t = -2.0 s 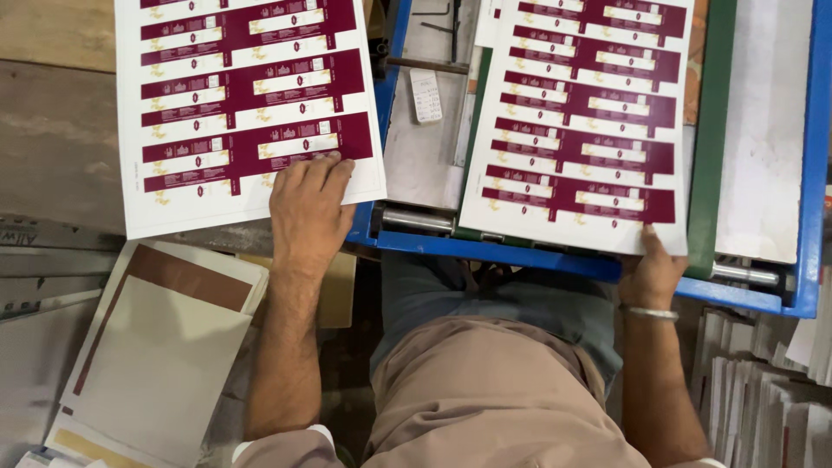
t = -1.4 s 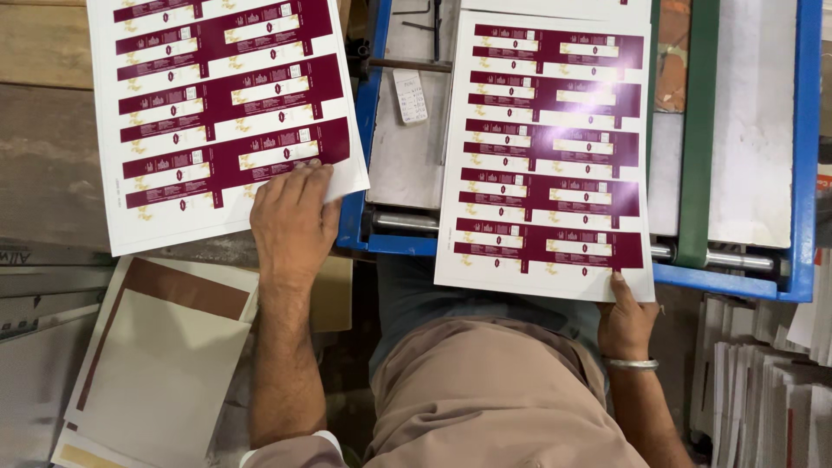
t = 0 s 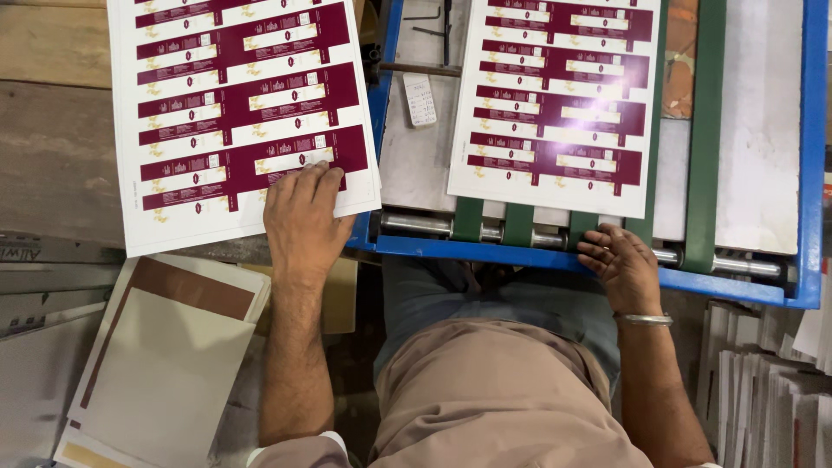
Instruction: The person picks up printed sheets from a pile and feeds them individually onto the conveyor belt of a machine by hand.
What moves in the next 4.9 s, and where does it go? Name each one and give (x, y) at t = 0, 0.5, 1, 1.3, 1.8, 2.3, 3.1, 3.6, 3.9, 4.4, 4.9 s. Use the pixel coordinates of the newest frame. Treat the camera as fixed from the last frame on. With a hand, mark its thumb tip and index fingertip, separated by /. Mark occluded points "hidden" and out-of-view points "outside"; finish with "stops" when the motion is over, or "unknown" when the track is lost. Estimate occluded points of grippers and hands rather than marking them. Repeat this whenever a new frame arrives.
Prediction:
maroon and white printed sheet: (239, 104) (239, 104) (239, 104) (233, 107) (390, 129) (603, 96) (562, 150) (570, 114) (570, 98) (558, 62) (558, 62)
left hand: (357, 198)/(336, 171) (355, 199)/(334, 170) (355, 200)/(327, 166) (323, 192)/(313, 152) (486, 262)/(475, 209) (349, 188)/(344, 156) (358, 194)/(342, 163) (358, 194)/(341, 168) (358, 195)/(341, 167) (360, 195)/(336, 167) (355, 197)/(333, 165)
right hand: (618, 229)/(603, 226) (616, 232)/(604, 227) (615, 232)/(602, 227) (589, 224)/(573, 216) (534, 205)/(527, 179) (669, 197)/(686, 178) (611, 276)/(615, 261) (618, 243)/(622, 223) (621, 217)/(624, 197) (633, 212)/(617, 214) (624, 202)/(607, 200)

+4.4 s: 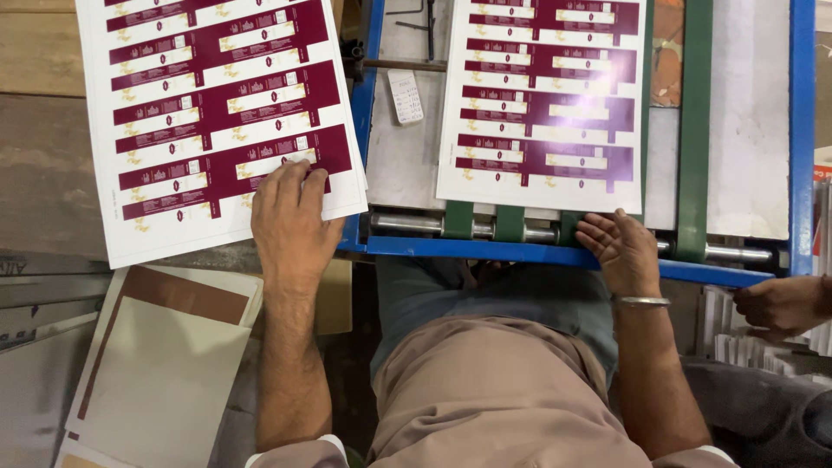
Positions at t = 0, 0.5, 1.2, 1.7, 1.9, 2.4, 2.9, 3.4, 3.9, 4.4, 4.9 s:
maroon and white printed sheet: (218, 110) (218, 110) (211, 115) (254, 128) (336, 143) (548, 107) (554, 130) (542, 142) (536, 111) (533, 97) (543, 72)
left hand: (346, 200)/(320, 172) (341, 202)/(317, 170) (308, 210)/(300, 169) (368, 211)/(369, 171) (471, 255)/(465, 203) (342, 191)/(324, 157) (336, 202)/(324, 165) stops
right hand: (622, 209)/(607, 211) (613, 198)/(596, 197) (595, 215)/(579, 210) (518, 223)/(497, 205) (498, 209)/(482, 192) (653, 195)/(660, 179) (629, 245)/(633, 236) (613, 265)/(614, 252) (616, 220)/(614, 211) (620, 203)/(606, 207) (609, 223)/(589, 220)

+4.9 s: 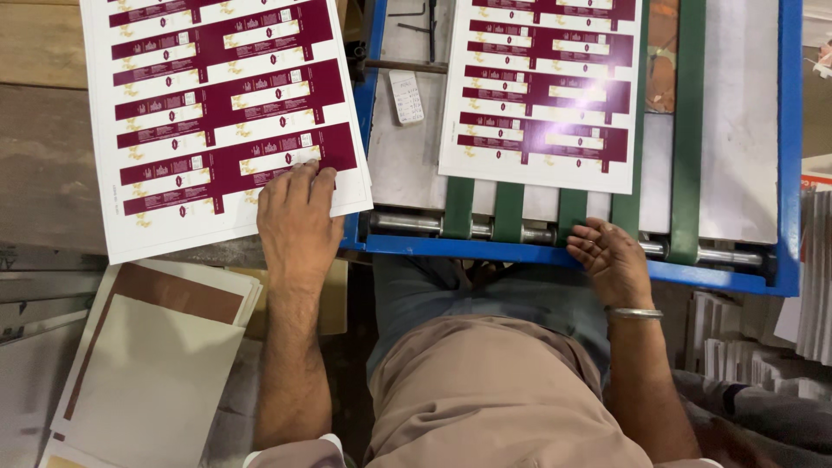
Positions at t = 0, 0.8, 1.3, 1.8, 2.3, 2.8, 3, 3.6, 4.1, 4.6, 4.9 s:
maroon and white printed sheet: (225, 109) (225, 109) (251, 123) (421, 140) (578, 119) (550, 155) (553, 145) (550, 117) (552, 77) stops
left hand: (339, 201)/(329, 170) (338, 205)/(322, 173) (343, 212)/(342, 166) (424, 234)/(400, 188) (328, 189)/(326, 164) (336, 193)/(322, 159) (335, 193)/(325, 165) (333, 198)/(326, 171) (332, 203)/(326, 172) (321, 203)/(305, 165) (317, 195)/(304, 163)
right hand: (610, 224)/(590, 221) (596, 229)/(577, 226) (531, 223)/(516, 211) (573, 198)/(570, 182) (652, 228)/(659, 215) (617, 274)/(617, 259) (618, 262)/(620, 249) (618, 216)/(614, 206) (617, 222)/(601, 220) (613, 227)/(599, 225) (600, 225)/(586, 219)

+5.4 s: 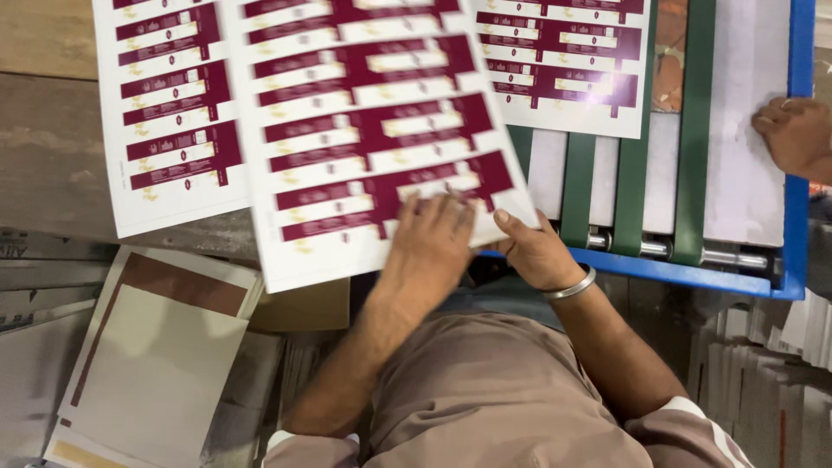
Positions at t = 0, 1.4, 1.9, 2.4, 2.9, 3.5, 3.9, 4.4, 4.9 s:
maroon and white printed sheet: (370, 124) (565, 134) (563, 154) (567, 124) (562, 105) (544, 83) stops
maroon and white printed sheet: (166, 114) (166, 114) (166, 114) (166, 114) (166, 114) (166, 114) (166, 114) (345, 132) (515, 121)
left hand: (461, 244)/(462, 200) (347, 199)/(336, 164) (347, 200)/(337, 170) (347, 203)/(339, 174) (346, 201)/(338, 176) (345, 209)/(338, 174) (340, 220)/(336, 179) (450, 223)/(456, 188) (381, 200)/(356, 162)
right hand: (503, 213)/(487, 195) (623, 257)/(627, 246) (611, 289)/(613, 276) (614, 253)/(613, 244) (621, 232)/(607, 234) (614, 242)/(602, 237) (610, 240)/(598, 235) (524, 224)/(500, 206) (629, 204)/(632, 184)

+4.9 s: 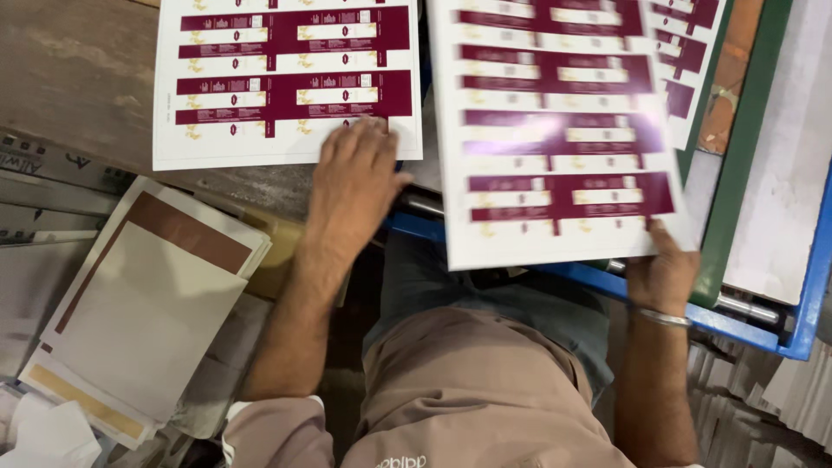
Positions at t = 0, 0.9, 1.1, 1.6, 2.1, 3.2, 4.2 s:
maroon and white printed sheet: (556, 120) (611, 135) (607, 143) (594, 163) (618, 128) (666, 75) (666, 75)
maroon and white printed sheet: (289, 68) (289, 68) (289, 68) (289, 68) (289, 68) (289, 68) (551, 119)
left hand: (409, 177)/(390, 134) (373, 166)/(355, 126) (378, 172)/(360, 130) (360, 169)/(365, 140) (362, 173)/(363, 143) (362, 184)/(360, 142) (406, 184)/(388, 143)
right hand: (655, 222)/(660, 203) (659, 256)/(666, 243) (651, 262)/(658, 250) (622, 297)/(627, 284) (633, 257)/(635, 247) (628, 253)/(614, 247) (642, 219)/(656, 197)

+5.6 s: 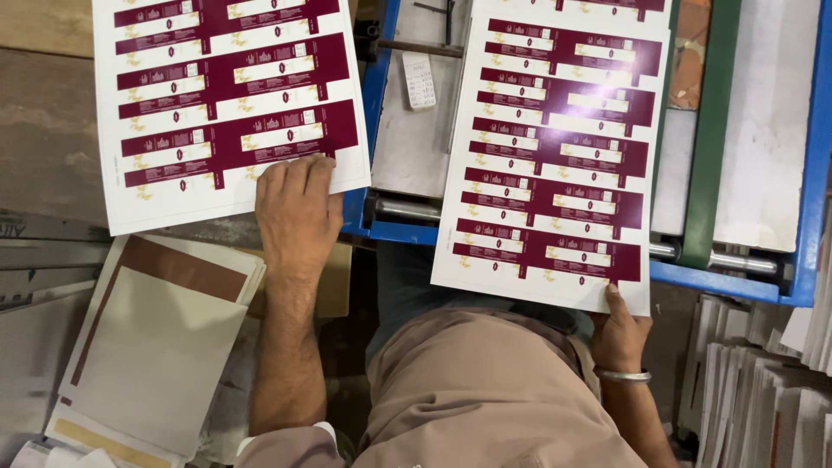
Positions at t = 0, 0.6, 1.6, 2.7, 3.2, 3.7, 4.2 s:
maroon and white printed sheet: (556, 159) (561, 137) (535, 67) stops
maroon and white printed sheet: (229, 96) (229, 96) (278, 157) (301, 194) (291, 191) (351, 170) (469, 148)
left hand: (333, 188)/(330, 161) (335, 188)/(330, 162) (316, 305)/(320, 277) (345, 373)/(352, 342) (356, 344)/(362, 315) (489, 296)/(480, 255) (537, 343)/(534, 294)
right hand: (612, 287)/(617, 273) (617, 264)/(618, 251) (553, 203)/(532, 205) (427, 20)/(430, 22) (496, 42)/(496, 49) (518, 311)/(488, 255) (625, 261)/(630, 234)

